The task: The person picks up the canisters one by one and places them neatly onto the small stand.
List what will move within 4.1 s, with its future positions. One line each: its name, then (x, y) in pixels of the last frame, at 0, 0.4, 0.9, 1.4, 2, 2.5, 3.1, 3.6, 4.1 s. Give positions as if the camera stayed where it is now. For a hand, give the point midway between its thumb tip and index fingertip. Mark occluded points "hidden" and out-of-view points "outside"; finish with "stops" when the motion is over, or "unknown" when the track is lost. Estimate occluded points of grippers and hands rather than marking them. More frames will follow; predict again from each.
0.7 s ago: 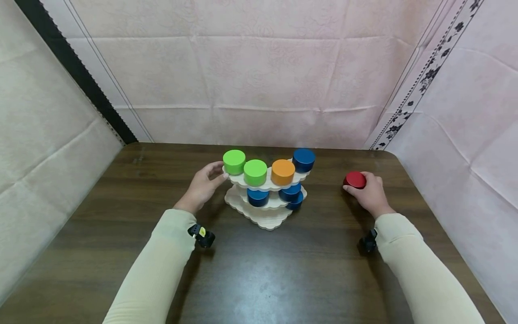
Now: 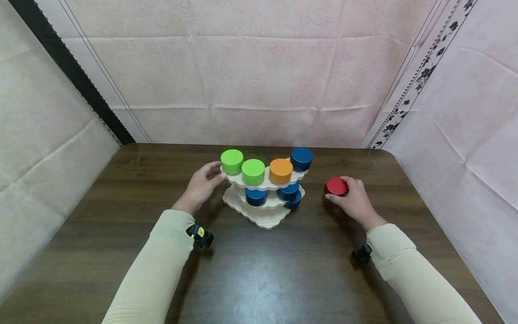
red canister: (337, 187) (329, 195) (319, 206) (301, 215) (286, 218) (281, 217) (276, 216) (272, 213) (272, 214)
right hand: (333, 187) (324, 195) (315, 207) (296, 216) (281, 219) (278, 218) (277, 217) (276, 216) (280, 215)

